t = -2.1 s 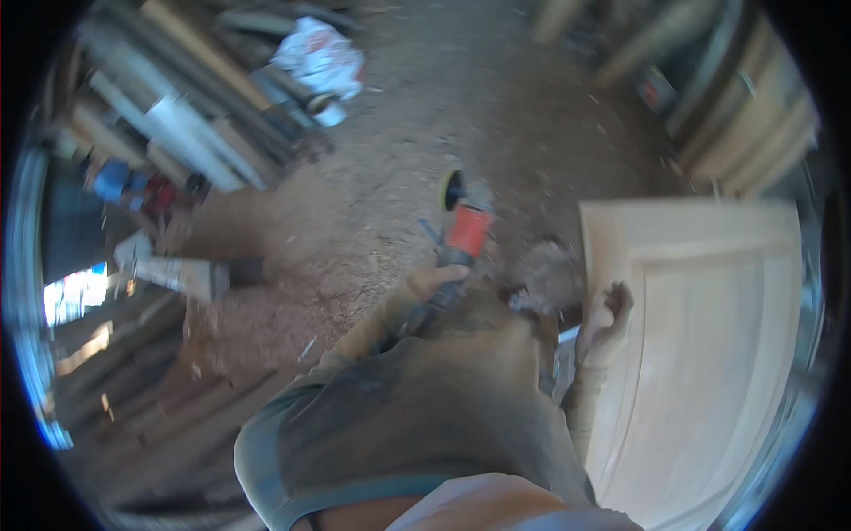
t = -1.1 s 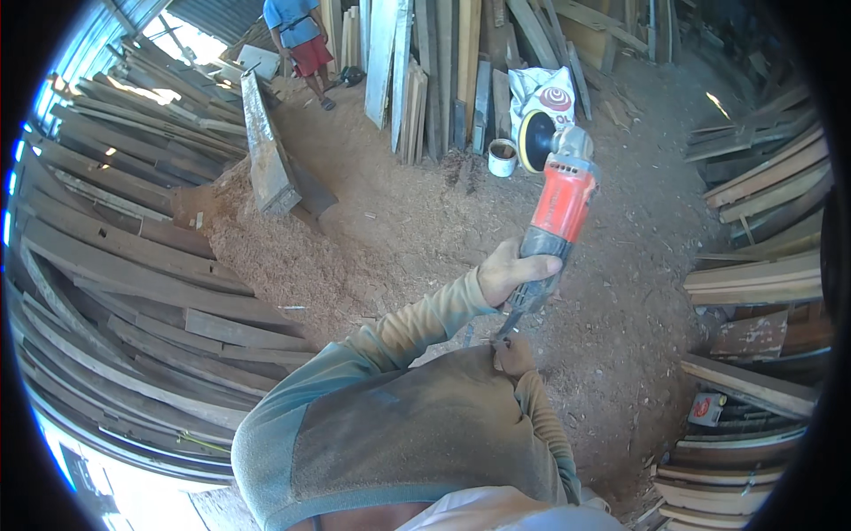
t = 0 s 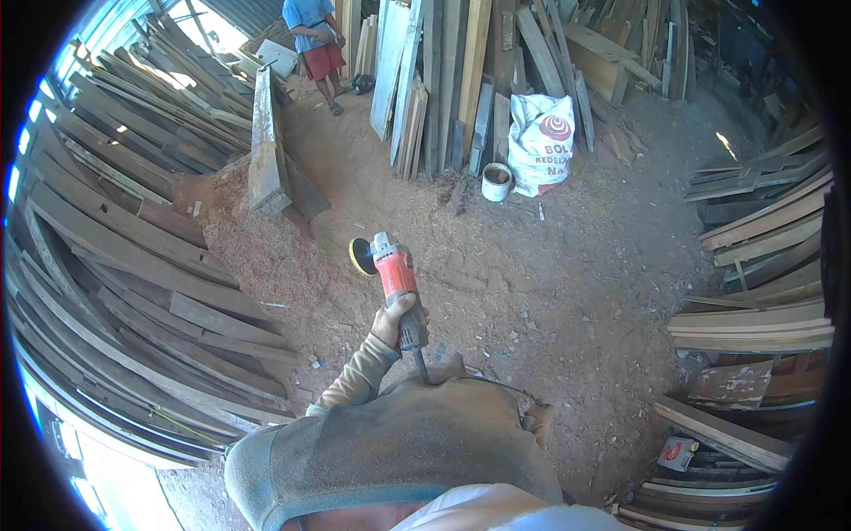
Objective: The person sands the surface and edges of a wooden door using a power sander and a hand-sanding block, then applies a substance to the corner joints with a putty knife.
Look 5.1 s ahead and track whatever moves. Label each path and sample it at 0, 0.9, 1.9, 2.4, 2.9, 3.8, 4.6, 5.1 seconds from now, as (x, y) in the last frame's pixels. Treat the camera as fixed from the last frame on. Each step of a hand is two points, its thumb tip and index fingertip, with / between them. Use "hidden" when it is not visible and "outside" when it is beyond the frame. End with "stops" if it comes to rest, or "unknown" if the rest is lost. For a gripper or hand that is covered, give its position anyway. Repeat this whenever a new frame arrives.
red power sander: (396, 276) (378, 287) (392, 248) (396, 252) (411, 258) (404, 260) (364, 268) (422, 314)
black power cord: (492, 382) (484, 388) (498, 423) (533, 428) (585, 445) (454, 387) (422, 374) (429, 372)
white power strip: hidden hidden hidden hidden (566, 439) (596, 421) stops
left hand: (410, 296)/(417, 301) (393, 299)/(402, 306) (393, 250)/(402, 259) (405, 262)/(412, 270) (416, 264)/(426, 274) (426, 278)/(430, 284) (383, 295)/(367, 283) (423, 343)/(413, 305)
right hand: (535, 401)/(538, 406) (522, 398)/(523, 410) (534, 496)/(532, 495) (671, 463)/(670, 462) unknown

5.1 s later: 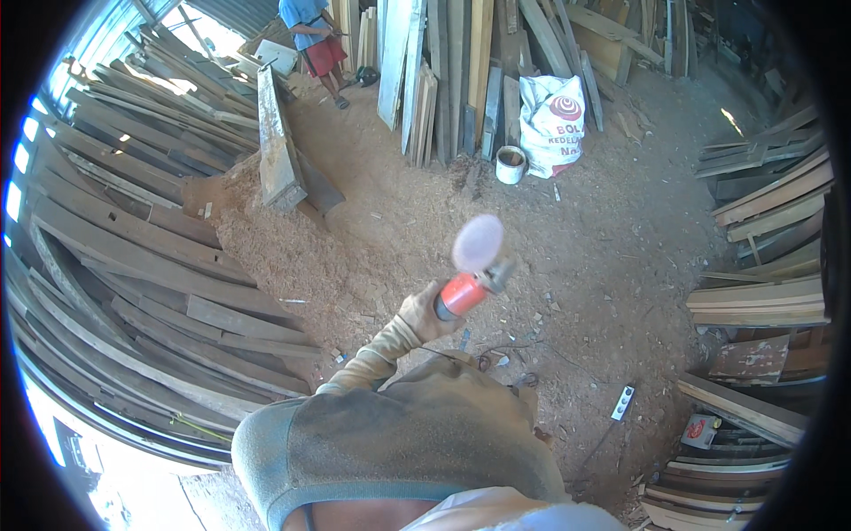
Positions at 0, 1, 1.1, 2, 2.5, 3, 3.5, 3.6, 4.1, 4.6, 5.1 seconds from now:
red power sander: (461, 293) (530, 140) (534, 132) (754, 276) (745, 354) (725, 436) (669, 526) outside (600, 526) (578, 530) (579, 521)
black power cord: (459, 357) (479, 323) (479, 322) (583, 428) (584, 492) (586, 473) stops
left hand: (464, 322)/(451, 285) (530, 167)/(545, 165) (519, 150)/(543, 156) (725, 296)/(731, 269) (717, 353)/(735, 335) (706, 423)/(714, 415) (664, 507)/(667, 510) (654, 510)/(656, 515) (602, 510)/(603, 511) (579, 515)/(581, 522) (581, 506)/(582, 518)
right hand: (535, 425)/(534, 428) (538, 382)/(542, 380) (545, 391)/(550, 387) outside unknown

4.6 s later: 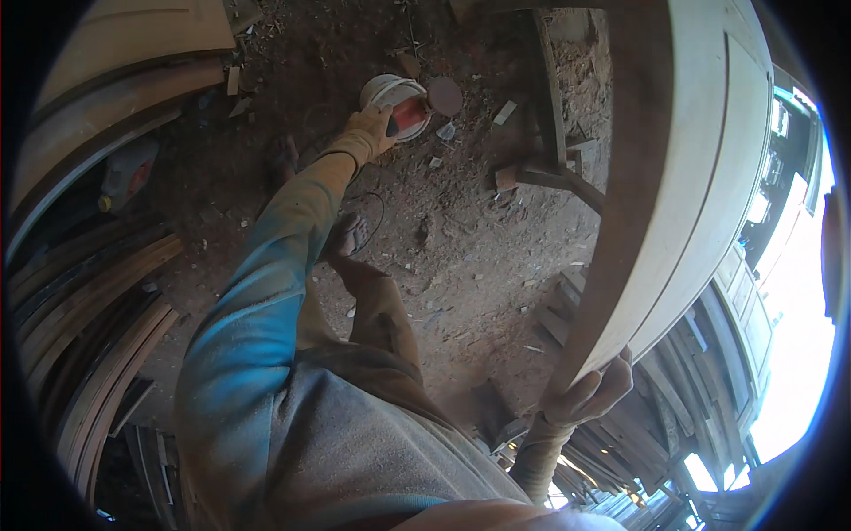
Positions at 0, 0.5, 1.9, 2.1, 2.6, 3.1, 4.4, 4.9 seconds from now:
red power sander: (410, 114) (394, 116) (392, 115) (392, 115) (392, 115) (392, 115) hidden hidden
left hand: (392, 137)/(390, 108) (374, 130)/(379, 100) (180, 261)/(181, 256) (147, 229)/(151, 221) (135, 193)/(138, 188) (176, 34)/(180, 39) unknown
right hand: (601, 375)/(619, 353) (606, 379)/(621, 358) (579, 324)/(611, 321) (580, 311)/(603, 313) (600, 298)/(624, 313) (655, 263)/(654, 292) unknown

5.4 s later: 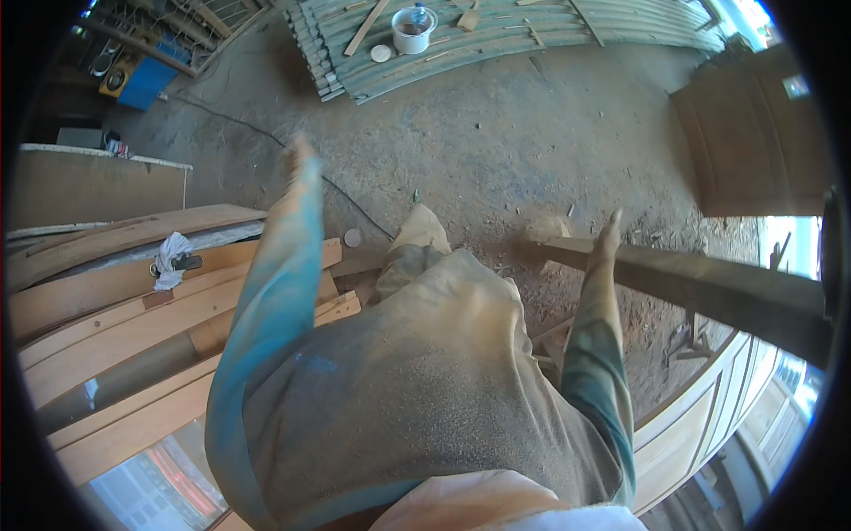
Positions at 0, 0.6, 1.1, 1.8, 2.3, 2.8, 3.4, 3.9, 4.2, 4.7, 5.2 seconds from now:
left hand: (300, 132)/(303, 143) (264, 145)/(253, 148) (422, 29)/(412, 20) (409, 89)/(405, 95) (400, 96)/(398, 103) (393, 58)/(400, 65) (398, 85)/(398, 94) (396, 76)/(398, 79) (388, 91)/(383, 94) (392, 104)/(388, 108) (376, 110)/(372, 115)
right hand: (618, 209)/(611, 213) (577, 196)/(586, 203) (446, 16)/(450, 16) (515, 107)/(518, 115) (516, 97)/(520, 103) (527, 67)/(522, 75) (528, 88)/(524, 91) (514, 56)/(516, 58) (515, 63)/(519, 69) (536, 84)/(544, 80) (524, 110)/(529, 120)

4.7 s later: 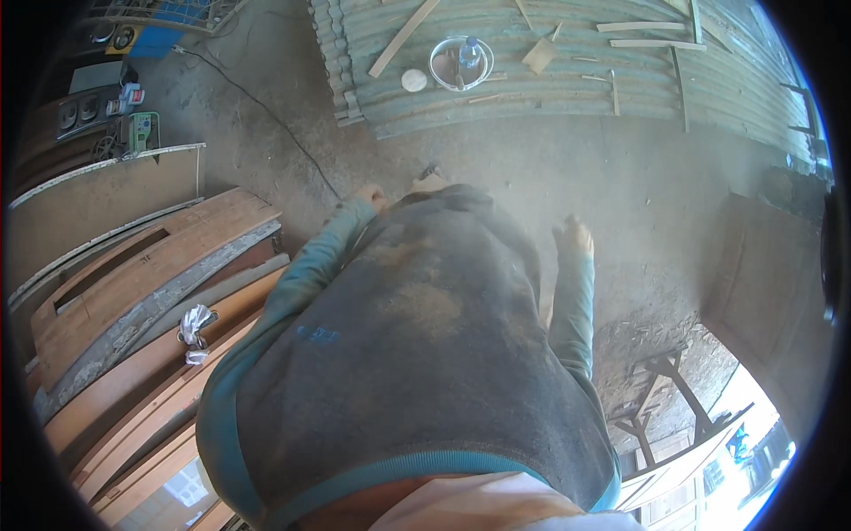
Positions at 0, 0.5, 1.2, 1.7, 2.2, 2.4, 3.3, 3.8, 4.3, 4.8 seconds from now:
metal putty knife: (460, 81) (460, 81) (460, 81) (460, 81) (460, 81) (460, 81) (460, 81) (460, 81) (441, 74) (453, 69)
left hand: (385, 201)/(381, 199) (370, 182)/(366, 183) (453, 82)/(442, 71) (447, 92)/(441, 87) (442, 97)/(435, 92) (450, 91)/(439, 90) (450, 81)/(441, 86) (448, 51)/(448, 42) (439, 96)/(433, 88) (441, 78)/(435, 75)
right hand: (558, 225)/(571, 220) (531, 245)/(534, 251) (495, 256)/(497, 267) (476, 259)/(479, 269) (486, 241)/(484, 250) (470, 243)/(468, 254) (454, 239)/(455, 249) (453, 227)/(453, 235) (454, 226)/(452, 235) (440, 250)/(436, 256)

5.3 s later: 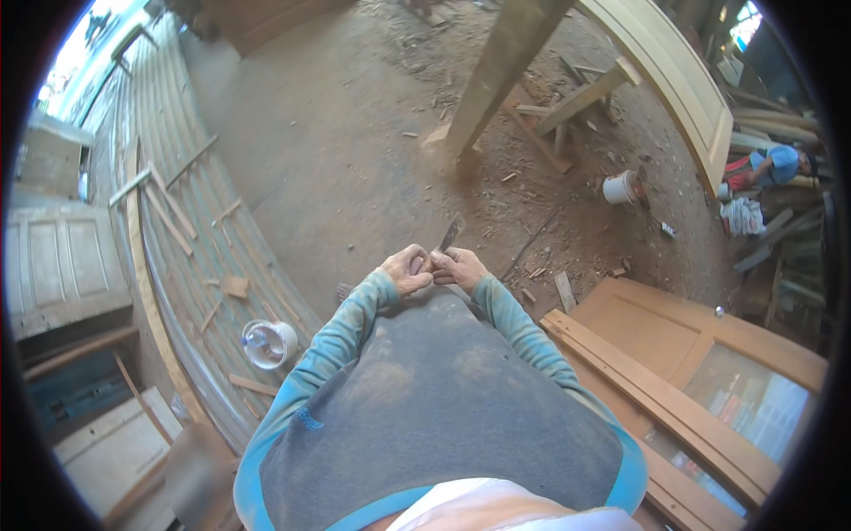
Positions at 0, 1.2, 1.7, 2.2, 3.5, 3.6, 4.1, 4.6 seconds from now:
metal putty knife: (448, 239) (621, 145) (637, 98) (666, 91) (714, 162) stops
small hand-sanding block: (418, 264) (561, 142) (623, 118) (665, 107) (642, 55) stops
left hand: (428, 278)/(421, 262) (568, 137)/(564, 141) (628, 114)/(621, 117) (669, 103)/(665, 109) (648, 58)/(640, 56) stops
right hand: (433, 251)/(429, 261) (616, 158)/(612, 158) (640, 129)/(638, 126) (667, 115)/(660, 117) (720, 174)/(717, 171) stops

